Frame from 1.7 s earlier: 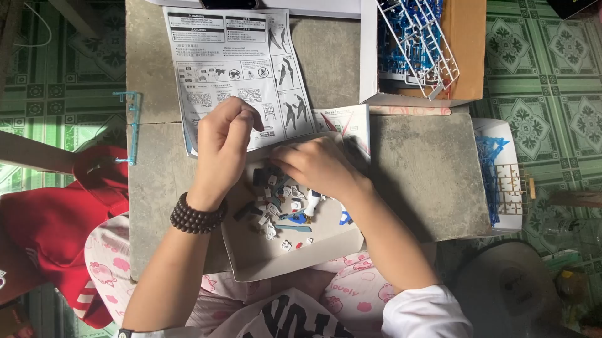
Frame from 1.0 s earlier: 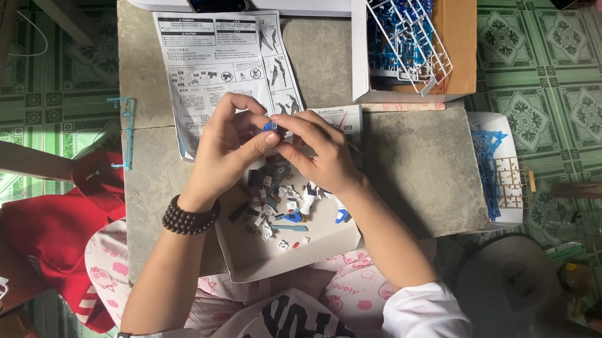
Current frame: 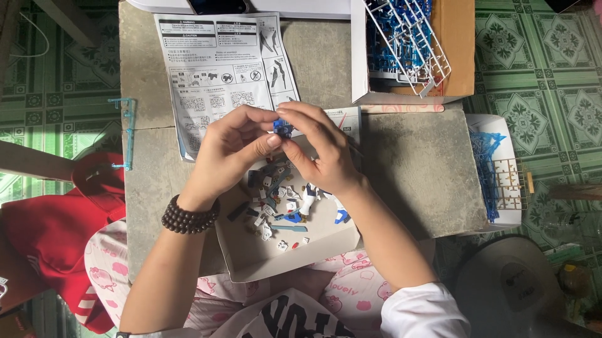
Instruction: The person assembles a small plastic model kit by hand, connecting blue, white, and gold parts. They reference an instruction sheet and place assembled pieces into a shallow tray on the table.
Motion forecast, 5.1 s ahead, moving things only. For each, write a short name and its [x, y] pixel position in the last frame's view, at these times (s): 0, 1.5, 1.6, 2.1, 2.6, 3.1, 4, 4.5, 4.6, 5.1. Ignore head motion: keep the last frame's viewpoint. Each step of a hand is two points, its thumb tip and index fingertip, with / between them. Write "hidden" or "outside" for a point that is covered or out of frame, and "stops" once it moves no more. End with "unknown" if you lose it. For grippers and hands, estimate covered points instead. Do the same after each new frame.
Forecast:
small blue model assembly: [281, 128] [296, 107] [300, 106] [305, 106] [305, 107] [300, 106] [308, 106] [314, 105] [309, 104] [296, 113]
left hand: [279, 139]/[279, 117] [309, 233]/[310, 228] [330, 331]/[332, 322] unknown
right hand: [281, 137]/[276, 110] [288, 118]/[300, 98] [292, 118]/[304, 97] [297, 117]/[308, 95] [297, 116]/[303, 92] [289, 120]/[306, 95] [293, 117]/[301, 93] [296, 112]/[307, 88] [294, 114]/[305, 87] [289, 122]/[292, 101]

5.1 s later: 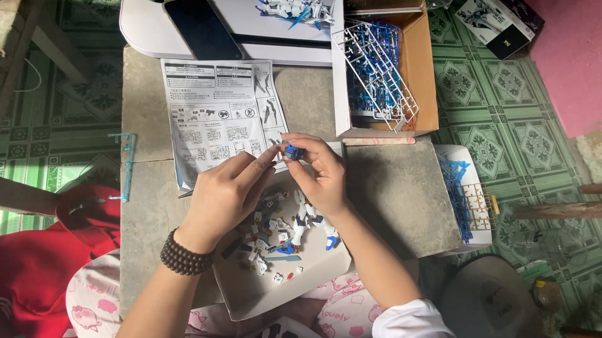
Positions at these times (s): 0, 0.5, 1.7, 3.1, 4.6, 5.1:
small blue model assembly: [293, 151] [292, 156] [288, 157] [281, 154] [280, 153] [283, 157]
left hand: [268, 169]/[275, 155] [268, 167]/[281, 154] [264, 164]/[268, 159] [257, 171]/[263, 158] [262, 168]/[263, 166] [265, 171]/[268, 167]
right hand: [287, 159]/[290, 142] [284, 162]/[288, 147] [283, 161]/[281, 146] [281, 162]/[277, 149] [281, 164]/[278, 139] [291, 155]/[279, 141]

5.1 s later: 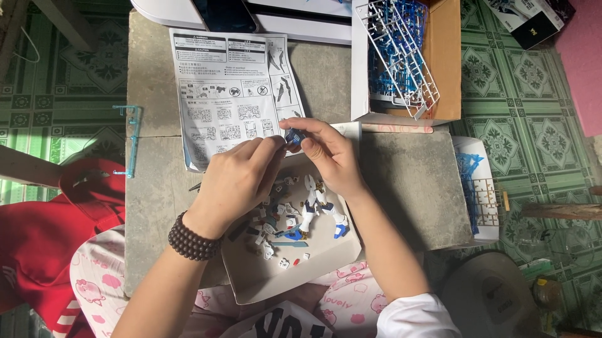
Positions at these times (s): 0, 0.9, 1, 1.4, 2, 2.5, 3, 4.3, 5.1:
small blue model assembly: [294, 137] [295, 144] [295, 144] [295, 145] [292, 148] [293, 147] [295, 150] [306, 137] [313, 127]
left hand: [273, 151]/[277, 147] [276, 158]/[280, 154] [276, 157]/[280, 154] [275, 158]/[280, 155] [271, 159]/[274, 159] [271, 156]/[275, 157] [274, 152]/[279, 152] [280, 161]/[283, 156] [277, 173]/[278, 169]
right hand: [304, 136]/[290, 119] [305, 140]/[282, 133] [305, 140]/[282, 134] [305, 141]/[282, 137] [299, 145]/[281, 143] [299, 145]/[283, 141] [301, 147]/[284, 141] [320, 128]/[298, 123] [326, 122]/[310, 111]

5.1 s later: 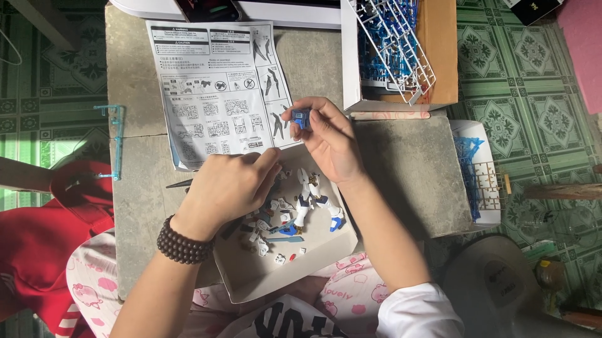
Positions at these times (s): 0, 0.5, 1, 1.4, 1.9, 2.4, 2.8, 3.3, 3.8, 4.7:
small blue model assembly: [301, 118] [289, 132] [286, 136] [286, 136] [286, 136] [287, 136] [285, 136] stops
left hand: [265, 168]/[267, 164] [266, 149]/[268, 133] [265, 150]/[268, 143] [264, 149]/[268, 142] [264, 151]/[269, 144] [267, 150]/[270, 142] [262, 149]/[266, 142] [257, 147]/[257, 147] [258, 146]/[258, 147] [255, 154]/[271, 137]
right hand: [314, 112]/[297, 101] [299, 125]/[283, 119] [297, 129]/[282, 122] [297, 130]/[280, 124] [297, 130]/[280, 124] [298, 130]/[282, 123] [292, 134]/[280, 126] [282, 140]/[276, 129] stops

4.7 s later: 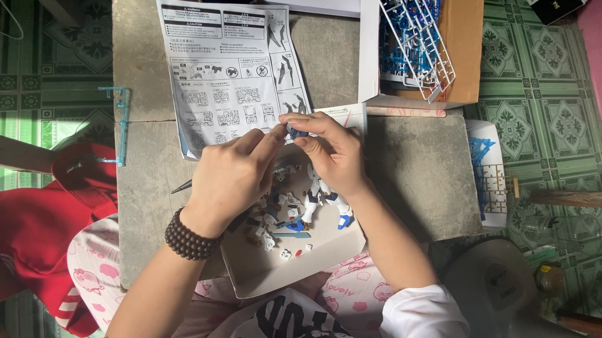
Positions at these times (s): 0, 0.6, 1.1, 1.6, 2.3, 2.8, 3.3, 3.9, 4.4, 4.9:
thin dark hobby tool: [229, 164] [231, 163] [233, 162] [234, 161] [237, 161] [240, 169] [244, 175] [246, 176] [244, 167] [245, 173]
left hand: [265, 144]/[282, 128] [269, 142]/[285, 131] [275, 142]/[288, 134] [276, 142]/[288, 134] [274, 142]/[287, 134] [283, 153]/[285, 137] [277, 152]/[286, 146] [282, 152]/[286, 153] [276, 150]/[277, 142] [277, 155]/[285, 137]
right hand: [293, 134]/[287, 124] [303, 137]/[295, 124] [308, 136]/[296, 122] [306, 135]/[294, 121] [307, 135]/[295, 121] [309, 137]/[295, 125] [306, 140]/[292, 129] [308, 136]/[289, 128] [310, 130]/[291, 118] [311, 127]/[292, 117]

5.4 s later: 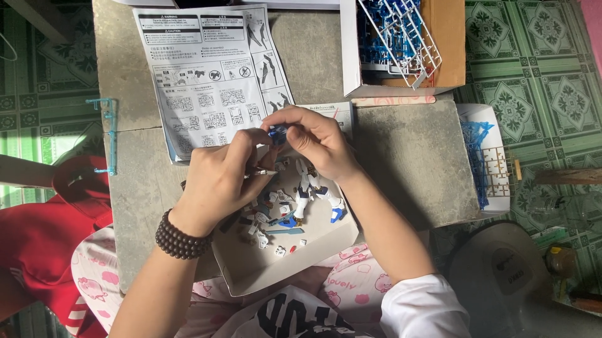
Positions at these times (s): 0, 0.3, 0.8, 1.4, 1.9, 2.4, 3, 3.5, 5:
small blue model assembly: [277, 135] [289, 123] [282, 127] [273, 139] [269, 139] [262, 132] [260, 137] [261, 142] [254, 136]
thin dark hobby tool: [229, 177] [199, 153] [217, 166] [218, 170] [219, 170] [219, 170] hidden hidden hidden
left hand: [264, 156]/[259, 142] [243, 131]/[223, 105] [275, 144]/[266, 123] [276, 146]/[264, 138] [270, 152]/[261, 144] [262, 143]/[252, 135] [261, 142]/[252, 138] [264, 149]/[257, 147] [248, 137]/[254, 144]
right hand: [289, 131]/[269, 122] [303, 111]/[278, 108] [295, 113]/[280, 111] [282, 140]/[271, 126] [275, 150]/[266, 133] [277, 141]/[261, 120] [269, 149]/[254, 120] [260, 152]/[257, 133] [278, 133]/[267, 131]

